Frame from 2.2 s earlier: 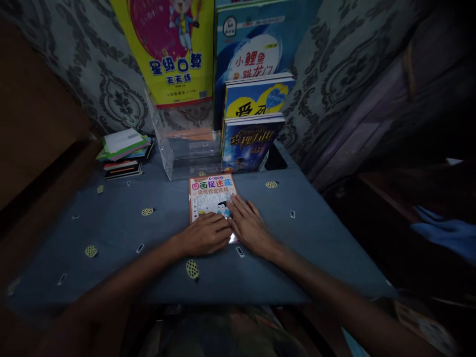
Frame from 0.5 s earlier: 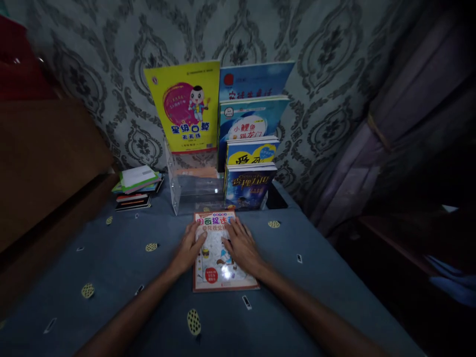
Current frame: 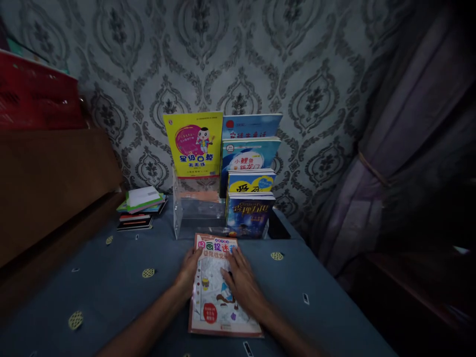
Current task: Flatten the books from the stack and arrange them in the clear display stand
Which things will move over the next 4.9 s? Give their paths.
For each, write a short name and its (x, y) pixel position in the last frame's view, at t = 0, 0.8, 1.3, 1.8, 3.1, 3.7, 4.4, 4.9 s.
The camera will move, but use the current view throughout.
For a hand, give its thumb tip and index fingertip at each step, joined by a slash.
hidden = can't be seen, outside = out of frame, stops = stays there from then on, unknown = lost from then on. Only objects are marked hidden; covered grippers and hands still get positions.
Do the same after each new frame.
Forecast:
orange-bordered children's picture book: (220, 281) (215, 281) (203, 247) (203, 246) (190, 227) (193, 211) (193, 175) (194, 171)
left hand: (207, 246)/(206, 248) (204, 239)/(203, 238) (189, 237)/(182, 223) (190, 246)/(183, 231) (175, 229)/(183, 219) (177, 207)/(176, 209) (172, 173)/(169, 170) (174, 169)/(173, 162)
right hand: (223, 269)/(224, 253) (223, 256)/(217, 258) (213, 244)/(216, 227) (212, 256)/(217, 233) (209, 214)/(201, 206) (213, 202)/(207, 200) (217, 175)/(214, 162) (214, 167)/(211, 158)

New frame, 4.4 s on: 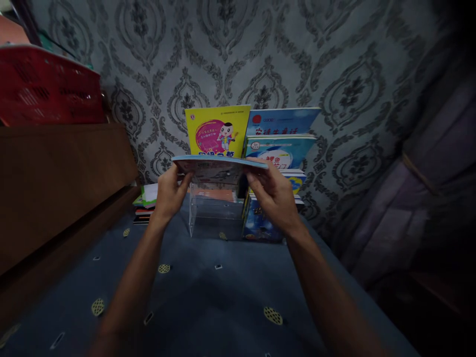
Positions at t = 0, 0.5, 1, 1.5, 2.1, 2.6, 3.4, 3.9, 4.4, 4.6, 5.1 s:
orange-bordered children's picture book: (217, 175) (217, 169) (214, 163) (216, 156) (216, 158) (214, 161) (215, 163) (216, 168) stops
left hand: (195, 171)/(191, 168) (195, 166)/(194, 159) (194, 159)/(192, 155) (194, 152)/(190, 146) (194, 154)/(191, 152) (196, 156)/(192, 154) (197, 158)/(194, 156) (193, 169)/(193, 170) (192, 169)/(193, 172) stops
right hand: (247, 175)/(242, 160) (241, 167)/(237, 156) (236, 161)/(233, 150) (240, 154)/(237, 142) (237, 156)/(233, 141) (237, 158)/(233, 143) (236, 162)/(237, 138) (226, 185)/(225, 169) (231, 192)/(230, 178) (230, 195)/(228, 183) (223, 203)/(216, 196)

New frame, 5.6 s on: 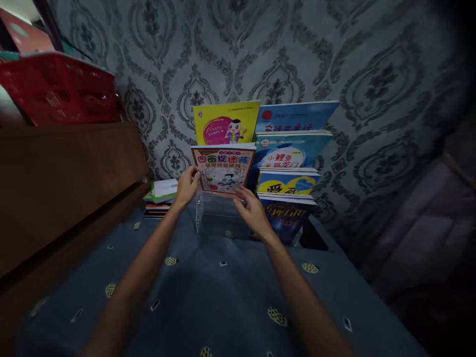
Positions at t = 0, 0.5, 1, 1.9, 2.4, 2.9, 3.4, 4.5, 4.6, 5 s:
thin white booklet: (166, 187) (166, 187) (167, 187) (167, 193) (171, 205) (176, 243) (179, 248) (247, 290) (246, 290) (242, 289)
left hand: (198, 172)/(199, 176) (180, 191)/(178, 189) (175, 195)/(169, 194) (166, 204)/(169, 200) (168, 225)/(173, 223) (179, 239)/(179, 237) (174, 235)/(172, 227) (215, 265)/(213, 264) (217, 263)/(215, 264) (219, 264)/(215, 264)
right hand: (233, 199)/(230, 188) (225, 214)/(218, 208) (219, 267)/(210, 260) (219, 268)/(210, 262) (218, 267)/(209, 263) (218, 266)/(208, 263) (217, 269)/(208, 265) (216, 294)/(208, 284) (217, 291)/(209, 278) (246, 286)/(241, 266)

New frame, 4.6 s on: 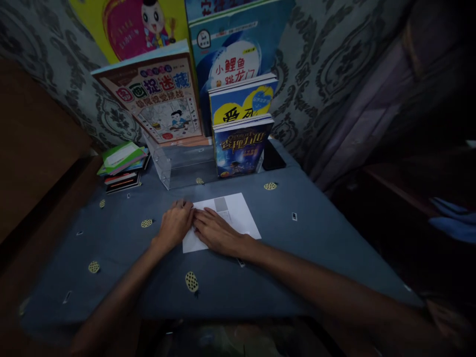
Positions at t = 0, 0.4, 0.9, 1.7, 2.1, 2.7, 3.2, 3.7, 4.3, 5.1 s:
thin white booklet: (220, 221) (216, 222) (221, 225) (221, 222) (222, 221) (221, 225) (218, 224) (214, 225) (226, 214) (227, 211)
left hand: (192, 210)/(191, 211) (194, 210)/(192, 211) (202, 212)/(203, 206) (251, 244)/(264, 238) (242, 237)/(251, 227) (195, 211)/(203, 206) (187, 205)/(200, 200) (187, 207)/(198, 204) (187, 202)/(196, 195) (194, 209)/(201, 203)
right hand: (195, 231)/(187, 224) (220, 218)/(215, 205) (243, 201)/(230, 197) (243, 200)/(232, 192) (242, 201)/(230, 194) (239, 204)/(229, 200) (199, 220)/(192, 216) (197, 221)/(190, 214) (196, 221)/(189, 217) (228, 254)/(216, 234)

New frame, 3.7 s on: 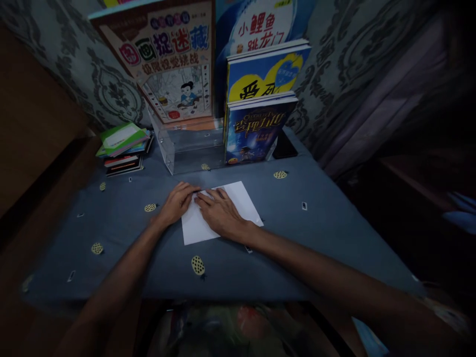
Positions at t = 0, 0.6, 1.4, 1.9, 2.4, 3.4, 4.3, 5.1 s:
thin white booklet: (220, 211) (233, 201) (234, 198) (231, 194) (229, 193) (231, 193) (232, 208) (230, 213)
left hand: (192, 193)/(203, 189) (193, 188)/(202, 180) (199, 195)/(206, 189) (203, 196)/(207, 191) (209, 188)/(212, 182) (243, 215)/(239, 196) (224, 225)/(244, 216) (235, 240)/(241, 225)
right hand: (203, 207)/(194, 199) (201, 207)/(193, 203) (235, 240)/(222, 221) (246, 184)/(239, 174) (244, 188)/(241, 176) (245, 187)/(241, 176) (259, 211)/(255, 198) (236, 215)/(223, 208)

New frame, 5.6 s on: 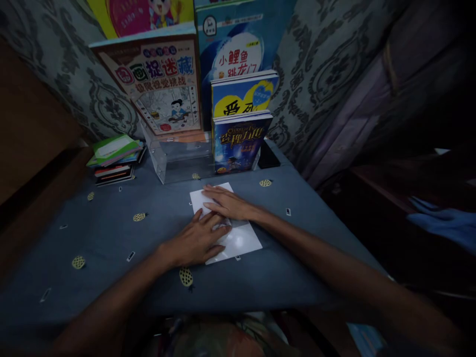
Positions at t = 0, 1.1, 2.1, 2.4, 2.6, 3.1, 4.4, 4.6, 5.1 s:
thin white booklet: (223, 220) (227, 232) (227, 210) (211, 186) (215, 203) (215, 211) (219, 212) (219, 213) (228, 215)
left hand: (222, 247)/(230, 231) (225, 276)/(234, 242) (194, 208)/(201, 197) (194, 185)/(190, 170) (198, 196)/(190, 182) (193, 202)/(197, 192) (200, 206)/(201, 192) (211, 211)/(211, 192) (244, 245)/(254, 217)
right hand: (203, 206)/(198, 194) (253, 284)/(240, 241) (251, 224)/(246, 225) (239, 198)/(240, 204) (234, 204)/(240, 212) (236, 209)/(239, 214) (223, 185)/(213, 178) (221, 184)/(213, 178) (218, 185)/(211, 180)

